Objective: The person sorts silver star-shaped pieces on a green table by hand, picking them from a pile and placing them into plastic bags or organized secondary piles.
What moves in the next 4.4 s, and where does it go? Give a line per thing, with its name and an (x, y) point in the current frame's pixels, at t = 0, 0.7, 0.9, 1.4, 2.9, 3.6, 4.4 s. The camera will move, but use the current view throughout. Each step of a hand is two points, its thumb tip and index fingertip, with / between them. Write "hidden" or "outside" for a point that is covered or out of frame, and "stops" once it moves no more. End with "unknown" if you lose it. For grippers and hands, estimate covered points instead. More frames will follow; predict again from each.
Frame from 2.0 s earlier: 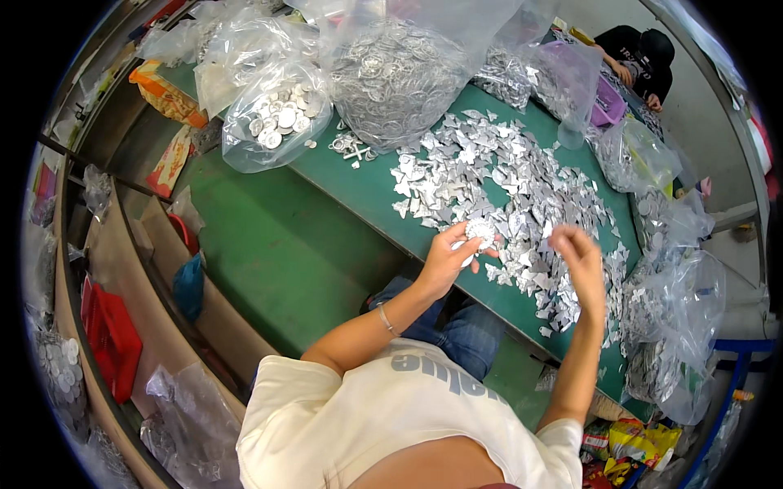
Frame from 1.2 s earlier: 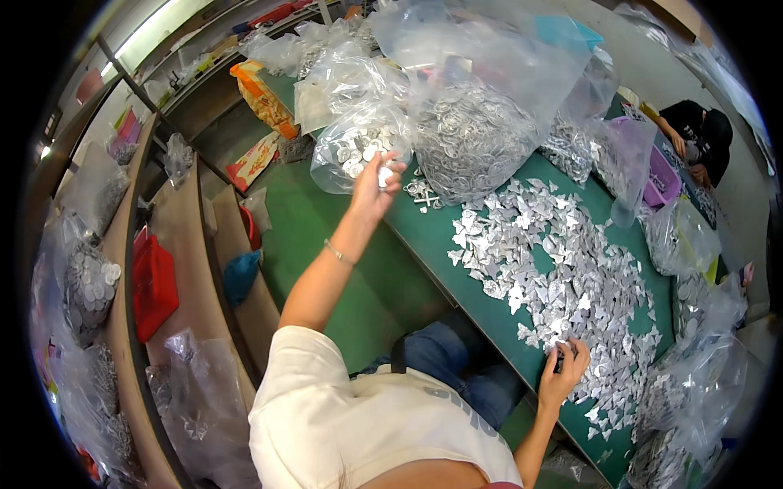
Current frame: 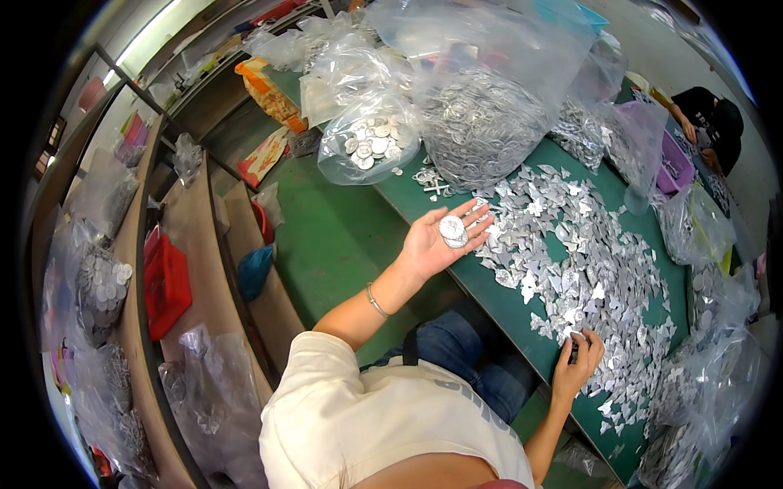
handful of flat silver pieces: hidden hidden hidden (502, 285) (544, 319) (517, 320) (504, 315)
left hand: (447, 206)/(475, 202) (403, 161)/(399, 144) (472, 255)/(486, 241) (498, 288)/(502, 277) (542, 298)/(558, 299) (528, 300)/(544, 302) (523, 289)/(531, 304)
right hand: (571, 342)/(576, 337) (572, 343)/(577, 339) (570, 343)/(577, 337) (567, 284)/(580, 275) (546, 324)/(555, 308) (597, 328)/(604, 322) (565, 283)/(577, 277)

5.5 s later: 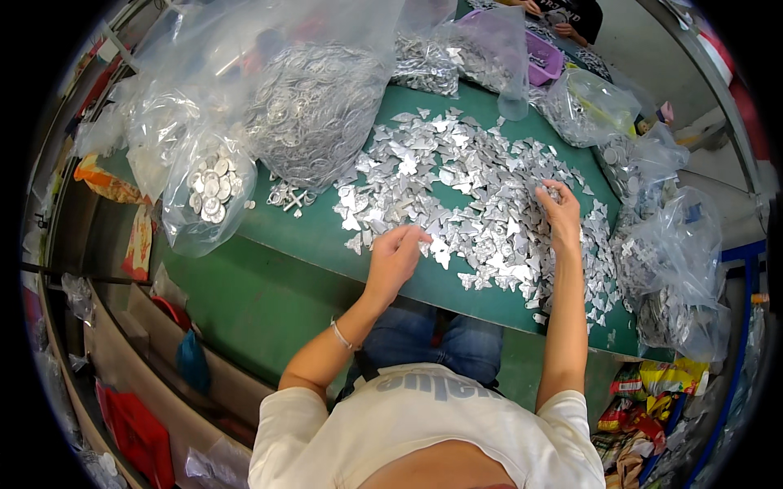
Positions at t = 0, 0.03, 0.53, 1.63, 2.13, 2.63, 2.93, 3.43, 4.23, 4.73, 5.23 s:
handful of flat silver pieces: hidden hidden hidden (467, 193) (482, 230) (488, 242) (478, 208) (479, 219) stops
small bunch of silver charms: hidden hidden hidden (530, 183) hidden hidden hidden hidden hidden (456, 129) (457, 128)
left hand: (417, 228)/(430, 243) (425, 219)/(438, 235) (438, 139)/(451, 147) (477, 169)/(487, 171) (499, 224)/(508, 219) (502, 230)/(512, 225) (494, 196)/(504, 193) (490, 205)/(501, 201) stops
right hand: (544, 186)/(540, 185) (541, 184)/(539, 183) (518, 187)/(516, 180) (541, 151)/(530, 149) (429, 151)/(428, 137) (474, 206)/(467, 196) (544, 211)/(541, 204) (427, 150)/(427, 137) (428, 148)/(437, 137) (440, 132)/(446, 126) (440, 125)/(436, 124)

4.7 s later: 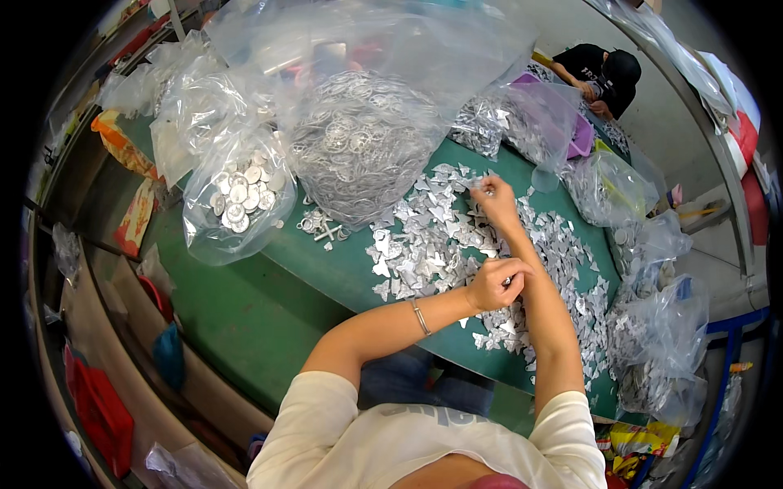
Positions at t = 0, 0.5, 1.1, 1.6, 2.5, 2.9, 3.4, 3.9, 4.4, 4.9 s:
handful of flat silver pieces: (507, 282) (506, 283) (506, 284) (488, 275) (486, 271) (486, 273) (484, 270) (495, 332) (510, 361) (498, 377)
small bunch of silver charms: (488, 191) (490, 190) (500, 190) hidden hidden hidden (588, 357) (547, 358) hidden hidden
left hand: (520, 271)/(531, 271) (518, 271)/(529, 272) (515, 273)/(527, 274) (503, 264)/(512, 268) (498, 260)/(510, 265) (499, 262)/(510, 267) (497, 259)/(507, 263) (516, 306)/(521, 312) (512, 355)/(531, 350) (505, 349)/(517, 349)
right hand: (473, 191)/(479, 185) (475, 185)/(471, 183) (486, 186)/(485, 190) (648, 295)/(643, 294) (573, 302)/(579, 294) (598, 318)/(597, 320) (610, 334)/(606, 337) (565, 330)/(555, 327) (500, 357)/(519, 343) (526, 359)/(543, 349)

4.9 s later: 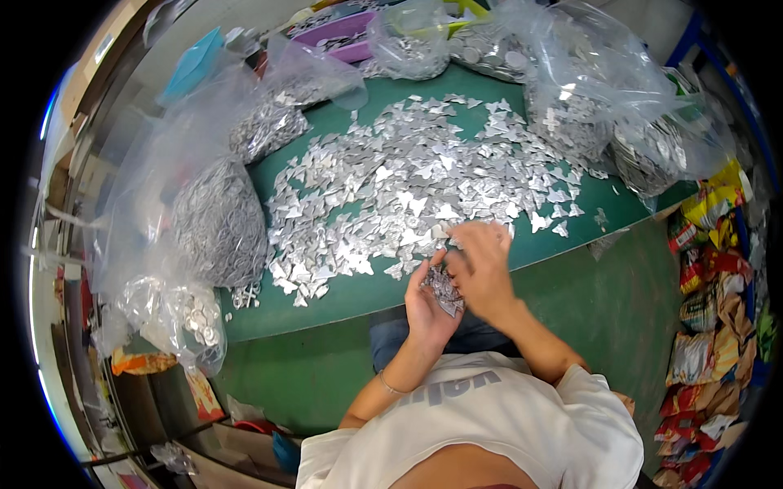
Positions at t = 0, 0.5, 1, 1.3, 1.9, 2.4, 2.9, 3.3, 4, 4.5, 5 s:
handful of flat silver pieces: (444, 290) (425, 325) (418, 340) (402, 344) (402, 321) (407, 313) (409, 304) (410, 307) (408, 310) (405, 313) (400, 317)
small round silver piece: hidden hidden hidden hidden (363, 216) (319, 292) (195, 337) hidden hidden hidden hidden
left hand: (424, 261)/(440, 250) (416, 302)/(426, 296) (416, 315)/(422, 306) (401, 321)/(403, 314) (394, 301)/(398, 300) (399, 295)/(404, 294) (399, 288)/(401, 284) (400, 290)/(402, 286) (396, 294)/(404, 290) (396, 297)/(403, 291) (388, 301)/(397, 296)
right hand: (448, 255)/(455, 232) (433, 234)/(425, 215) (433, 220)/(429, 212) (445, 192)/(442, 196) (366, 205)/(364, 214) (314, 296)/(315, 299) (192, 338)/(194, 338) (157, 300)/(155, 292) (332, 261)/(317, 256) (355, 246)/(343, 240) (366, 225)/(361, 214)

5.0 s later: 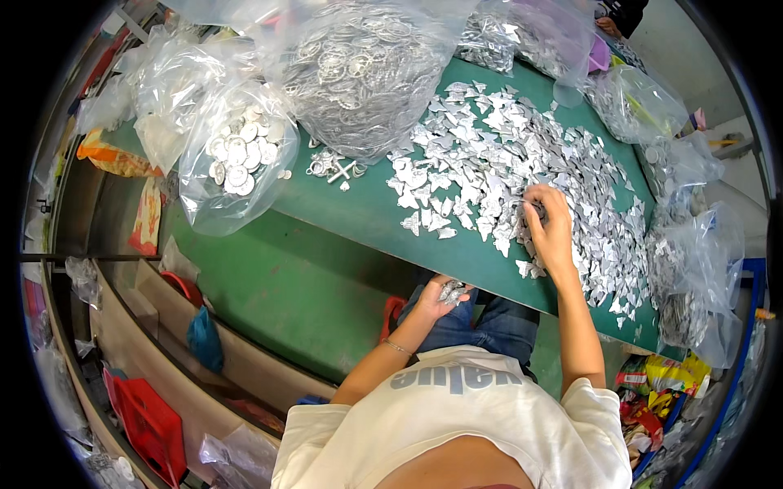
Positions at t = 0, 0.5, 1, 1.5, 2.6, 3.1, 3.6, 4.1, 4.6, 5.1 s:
small bunch of mixed silver blanks: hidden hidden hidden hidden hidden hidden (528, 137) (462, 143) hidden hidden
left hand: (452, 271)/(460, 271) (454, 273)/(464, 273) (459, 276)/(468, 277) (464, 278)/(473, 279) (454, 277)/(464, 278) (451, 276)/(463, 274) (464, 278)/(475, 280) (466, 278)/(477, 280) (468, 277)/(479, 279) (472, 274)/(485, 274)
right hand: (523, 207)/(527, 195) (498, 246)/(494, 227) (530, 175)/(532, 162) (502, 163)/(517, 150) (484, 204)/(492, 184) (484, 196)/(485, 185) (520, 120)/(512, 113) (462, 137)/(467, 136) (457, 123)/(469, 114) (467, 132)/(471, 112)

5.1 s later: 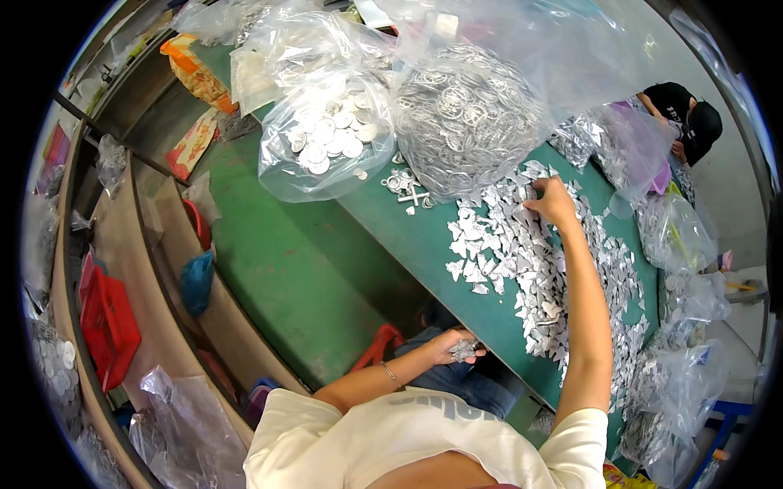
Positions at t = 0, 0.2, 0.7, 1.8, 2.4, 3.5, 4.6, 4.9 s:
small bunch of mixed silver blanks: hidden hidden (564, 221) (556, 207) hidden (441, 283) hidden hidden
right hand: (525, 206)/(536, 190) (530, 204)/(543, 196) (566, 202)/(567, 214) (566, 204)/(563, 200) (535, 167)/(545, 164) (443, 283)/(449, 288) (375, 135)/(367, 130) (510, 262)/(498, 247)

